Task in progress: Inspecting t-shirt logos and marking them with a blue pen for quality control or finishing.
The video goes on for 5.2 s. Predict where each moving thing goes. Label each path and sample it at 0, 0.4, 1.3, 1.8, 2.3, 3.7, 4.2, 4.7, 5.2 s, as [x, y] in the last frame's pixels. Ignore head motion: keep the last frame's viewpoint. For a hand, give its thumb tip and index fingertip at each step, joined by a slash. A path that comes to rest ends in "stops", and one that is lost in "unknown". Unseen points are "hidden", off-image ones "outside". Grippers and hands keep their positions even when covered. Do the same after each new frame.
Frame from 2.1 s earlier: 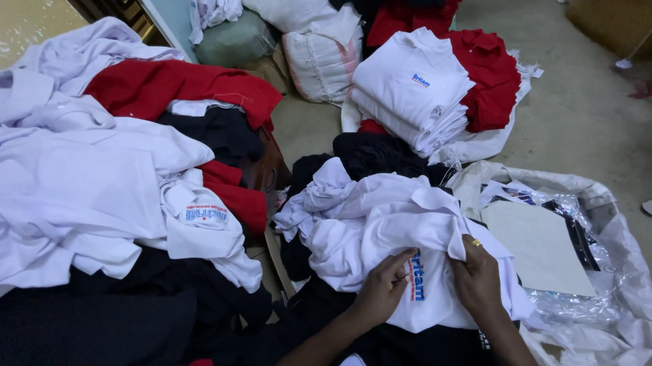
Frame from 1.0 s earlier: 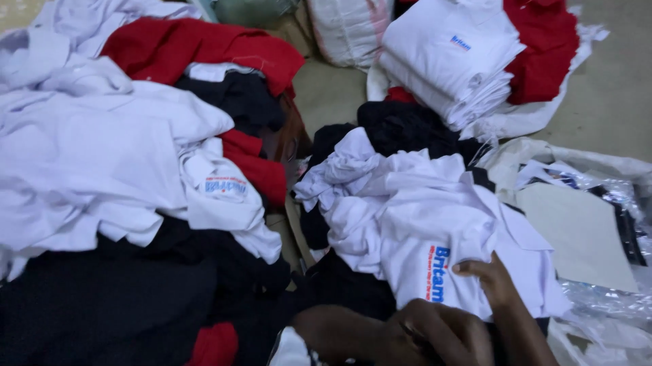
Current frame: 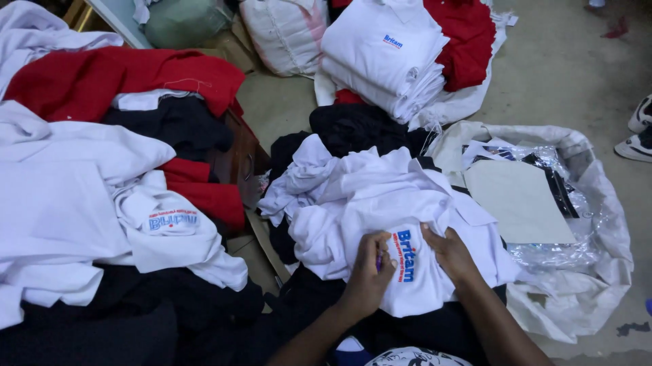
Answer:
purple-handled thread snips: [380, 262] [371, 252] [395, 264] [396, 261] [385, 254] [383, 261] stops
left hand: [392, 264]/[394, 237] [381, 255]/[378, 228] [396, 268]/[393, 247] [394, 267]/[398, 249] [384, 261]/[384, 242] [388, 264]/[387, 245] stops
right hand: [422, 223]/[429, 240] [414, 242]/[412, 232] [416, 232]/[422, 232] [419, 233]/[426, 235] [425, 237]/[436, 240] [427, 232]/[425, 236] [427, 231]/[423, 237] [427, 231]/[417, 233] [428, 232]/[417, 238]

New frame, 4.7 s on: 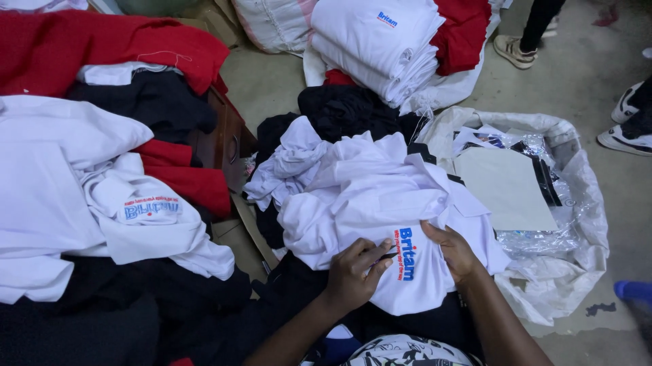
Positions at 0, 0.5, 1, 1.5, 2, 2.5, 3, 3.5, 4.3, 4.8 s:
purple-handled thread snips: [384, 257] [385, 256] [385, 250] [382, 249] [387, 248] [388, 249] [389, 244] [385, 253] [379, 254] [387, 264]
right hand: [428, 225]/[415, 227] [427, 226]/[415, 231] [418, 236]/[417, 225] [417, 230]/[416, 227] [413, 234]/[414, 225] [414, 234]/[413, 228] [413, 234]/[409, 225] [416, 230]/[414, 222] [425, 226]/[423, 228] [425, 222]/[443, 233]

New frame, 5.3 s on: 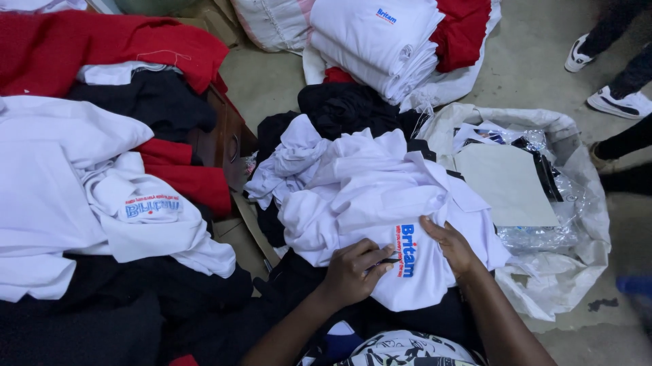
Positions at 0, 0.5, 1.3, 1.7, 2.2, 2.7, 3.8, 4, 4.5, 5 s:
purple-handled thread snips: [385, 261] [386, 262] [385, 259] [387, 258] [387, 254] [407, 287] [386, 257] stops
left hand: [387, 266]/[391, 249] [387, 267]/[391, 251] [392, 265]/[393, 247] [391, 263]/[394, 247] [391, 257]/[391, 238] [408, 291]/[417, 273] [393, 259]/[391, 243] [393, 258]/[392, 242] [393, 258]/[392, 242] [389, 254]/[393, 242]
right hand: [426, 221]/[426, 225] [425, 221]/[425, 225] [426, 220]/[422, 226] [427, 221]/[424, 226] [415, 267]/[412, 253] [410, 232]/[412, 233] [404, 233]/[408, 224] stops

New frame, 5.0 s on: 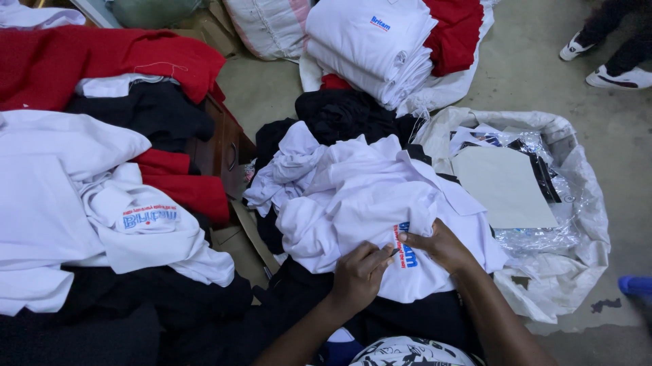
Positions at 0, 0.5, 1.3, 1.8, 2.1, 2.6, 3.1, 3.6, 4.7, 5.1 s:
white Britam polo shirt: [390, 211] [391, 213] [390, 212] [391, 214] [390, 215] [391, 213] [390, 213] [389, 212] [407, 242] [401, 240]
purple-handled thread snips: [385, 258] [384, 267] [383, 267] [384, 267] [380, 262] [383, 264] [382, 271] [382, 271] [372, 289] [342, 243]
left hand: [388, 260]/[392, 247] [393, 270]/[393, 254] [392, 270]/[394, 254] [391, 270]/[395, 253] [392, 263]/[392, 249] [392, 268]/[391, 254] [392, 276]/[392, 260] [392, 276]/[392, 261] [397, 300]/[400, 279] [320, 182]/[328, 168]
right hand: [403, 239]/[406, 233] [406, 244]/[406, 231] [406, 244]/[406, 230] [406, 244]/[406, 230] [404, 246]/[405, 230] [405, 242]/[405, 231] [415, 230]/[413, 231] [415, 230]/[416, 234] [441, 277]/[438, 264] [539, 197]/[547, 191]

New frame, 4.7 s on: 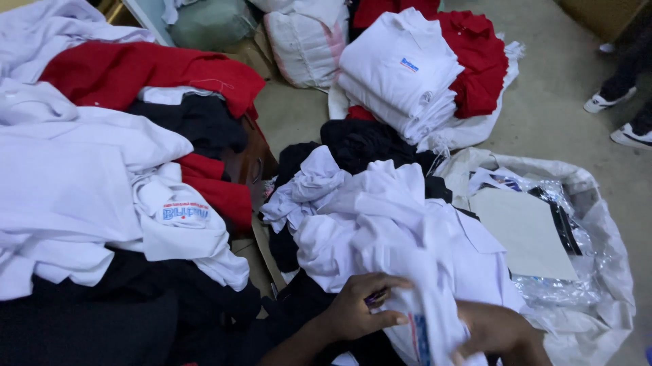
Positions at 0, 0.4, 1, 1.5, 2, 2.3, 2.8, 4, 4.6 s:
white Britam polo shirt: [413, 259] [409, 258] [385, 249] [372, 224] [373, 228] [377, 223] [499, 301] stops
white Britam polo shirt: [306, 188] [306, 188] [306, 188] [306, 188] [302, 172] [312, 145] [378, 233] [389, 248] [382, 242]
purple-handled thread snips: [376, 298] [350, 256] [330, 224] [320, 208] [308, 172] [298, 142] [337, 319] [410, 335] [401, 305]
left hand: [399, 311]/[404, 291] [333, 198]/[342, 186] [336, 202]/[342, 197] [330, 198]/[336, 197] [314, 170]/[318, 173] [307, 137]/[312, 141] [368, 341]/[378, 343] [404, 327]/[413, 312] [393, 312]/[399, 309]
right hand: [444, 300]/[442, 288] [541, 230]/[549, 224] [371, 161]/[376, 159] [358, 181]/[351, 191] [353, 194]/[351, 204] [364, 159]/[354, 177] [414, 188]/[399, 184] [460, 253]/[439, 250] [429, 284]/[426, 265]

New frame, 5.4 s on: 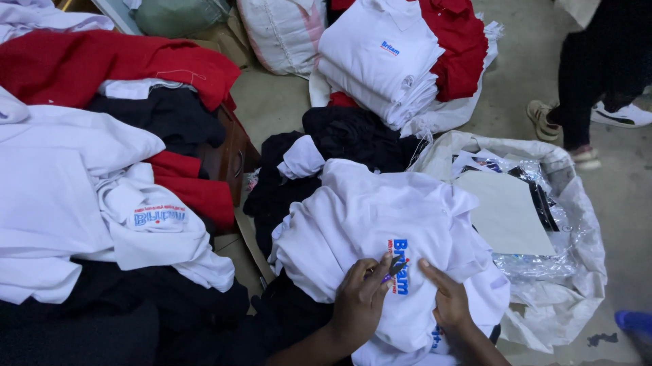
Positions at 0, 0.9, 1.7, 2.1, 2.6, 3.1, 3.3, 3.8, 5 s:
purple-handled thread snips: [387, 270] [380, 267] [385, 269] [386, 269] [403, 270] [384, 262] [388, 260] [389, 260] [380, 273]
left hand: [387, 286]/[391, 253] [392, 276]/[386, 250] [396, 277]/[390, 252] [395, 276]/[390, 252] [398, 279]/[403, 258] [390, 271]/[386, 249] [388, 270]/[389, 252] [388, 270]/[390, 248] [387, 278]/[389, 256]
right hand: [432, 287]/[422, 267] [427, 285]/[418, 268] [433, 275]/[420, 267] [434, 278]/[423, 268] [436, 266]/[417, 263] [437, 270]/[414, 258] [436, 273]/[417, 263] [432, 287]/[431, 267] [437, 285]/[429, 265]

